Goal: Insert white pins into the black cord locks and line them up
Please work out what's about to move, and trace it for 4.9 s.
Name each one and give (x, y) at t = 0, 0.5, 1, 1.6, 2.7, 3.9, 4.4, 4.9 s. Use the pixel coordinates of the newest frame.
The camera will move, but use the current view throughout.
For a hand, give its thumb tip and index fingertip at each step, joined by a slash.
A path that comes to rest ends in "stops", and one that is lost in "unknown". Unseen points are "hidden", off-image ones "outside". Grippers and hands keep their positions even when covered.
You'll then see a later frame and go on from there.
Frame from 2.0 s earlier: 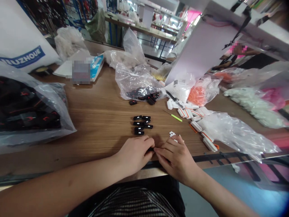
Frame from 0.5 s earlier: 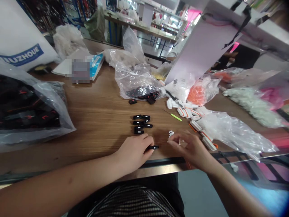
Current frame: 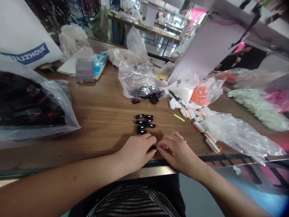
black cord lock: (154, 146) (154, 146) (154, 147) (155, 136) (150, 132) stops
black cord lock: hidden hidden hidden hidden (156, 98) (159, 143) (163, 153) (154, 155)
left hand: (154, 149)/(153, 149) (154, 149)/(152, 148) (154, 149)/(154, 148) (161, 157)/(157, 156) (160, 159)/(155, 157) (163, 150)/(164, 142) (161, 155)/(165, 153) (151, 153)/(157, 153)
right hand: (159, 147)/(160, 151) (159, 147)/(160, 153) (162, 149)/(159, 150) (161, 138)/(161, 139) (159, 101)/(157, 101) (163, 151)/(162, 136) (185, 147)/(181, 143) (187, 141)/(185, 141)

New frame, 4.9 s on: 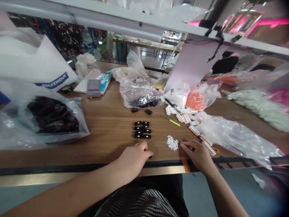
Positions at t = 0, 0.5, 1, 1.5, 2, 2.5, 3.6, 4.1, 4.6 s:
left hand: (146, 155)/(153, 155) (146, 156)/(149, 154) (145, 158)/(146, 155) stops
right hand: (181, 144)/(180, 145) (182, 144)/(182, 146) (152, 154)/(150, 156) (151, 154)/(147, 156) (150, 156)/(147, 156) (179, 140)/(177, 140) (182, 140)/(180, 141) (176, 142)/(176, 145) (152, 151)/(151, 154)

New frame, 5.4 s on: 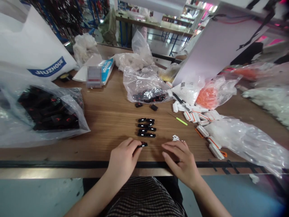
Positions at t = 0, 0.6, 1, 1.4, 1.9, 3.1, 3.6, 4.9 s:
black cord lock: (143, 145) (139, 138) stops
black cord lock: (154, 107) (155, 107) (159, 140) (153, 153) (155, 154) (150, 156) (154, 154) (154, 154)
left hand: (140, 148)/(142, 147) (136, 142)/(135, 139) (146, 151)/(148, 142) (151, 155)/(154, 152) (151, 157)/(156, 154) (149, 157)/(152, 155) stops
right hand: (166, 153)/(162, 147) (156, 110)/(154, 102) (164, 143)/(160, 129) (171, 156)/(171, 145) (186, 142)/(185, 144) (157, 157)/(153, 157) (178, 144)/(175, 143) (184, 142)/(183, 143)

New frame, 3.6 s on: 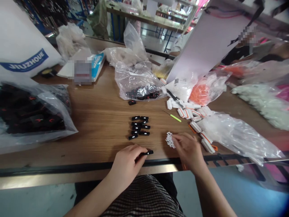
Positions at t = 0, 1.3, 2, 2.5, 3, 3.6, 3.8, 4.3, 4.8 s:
black cord lock: (148, 153) (148, 152) (145, 153) (144, 153) (141, 149) (131, 143) stops
black cord lock: hidden hidden hidden hidden hidden hidden (155, 94) (152, 98) (158, 108)
black cord lock: hidden hidden hidden hidden hidden hidden hidden (144, 97) (146, 106)
left hand: (144, 156)/(147, 153) (144, 156)/(146, 153) (144, 156)/(147, 154) (143, 156)/(146, 154) (137, 151)/(140, 150) (128, 147)/(130, 144) (129, 147)/(131, 145) stops
right hand: (172, 141)/(169, 140) (178, 138)/(176, 139) (152, 153)/(151, 156) (152, 156)/(146, 155) (160, 152)/(156, 149) (161, 103)/(158, 103) (154, 95)/(152, 93) (151, 99)/(149, 95) (158, 111)/(154, 105)

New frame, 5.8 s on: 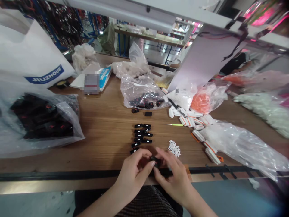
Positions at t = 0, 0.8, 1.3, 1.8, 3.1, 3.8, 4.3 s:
black cord lock: (156, 160) (149, 163) (155, 166) (155, 165) (151, 166) (155, 165) (155, 165)
left hand: (152, 163)/(153, 158) (151, 165)/(155, 160) (153, 169)/(157, 164) (152, 168)/(154, 166) stops
right hand: (158, 166)/(157, 149) (172, 159)/(168, 151) (180, 146)/(178, 150) (174, 155)/(174, 159) (157, 167)/(154, 170) (182, 149)/(181, 150) (185, 149)/(184, 152)

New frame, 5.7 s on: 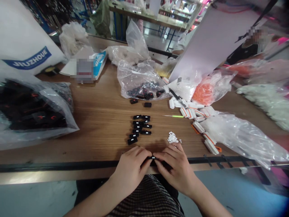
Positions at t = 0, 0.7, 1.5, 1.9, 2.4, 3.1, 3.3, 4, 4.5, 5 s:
black cord lock: (151, 157) (152, 146) (145, 139) stops
black cord lock: (148, 104) (148, 104) (148, 104) (149, 105) (166, 139) (159, 158) (159, 158) (158, 156) (156, 157) (155, 157)
left hand: (149, 158)/(151, 159) (142, 155)/(145, 151) (130, 145)/(132, 146) (131, 145)/(133, 145) (142, 158)/(146, 151) (157, 159)/(162, 156) (157, 160)/(162, 155) (156, 159)/(158, 157) (153, 159)/(156, 157) (153, 159)/(155, 159)
right hand: (158, 159)/(153, 159) (155, 148)/(154, 149) (157, 127)/(154, 127) (150, 108)/(146, 103) (165, 140)/(165, 137) (185, 140)/(183, 139) (181, 140)/(180, 143) (184, 140)/(181, 140) (168, 153)/(166, 155) (160, 158)/(158, 161)

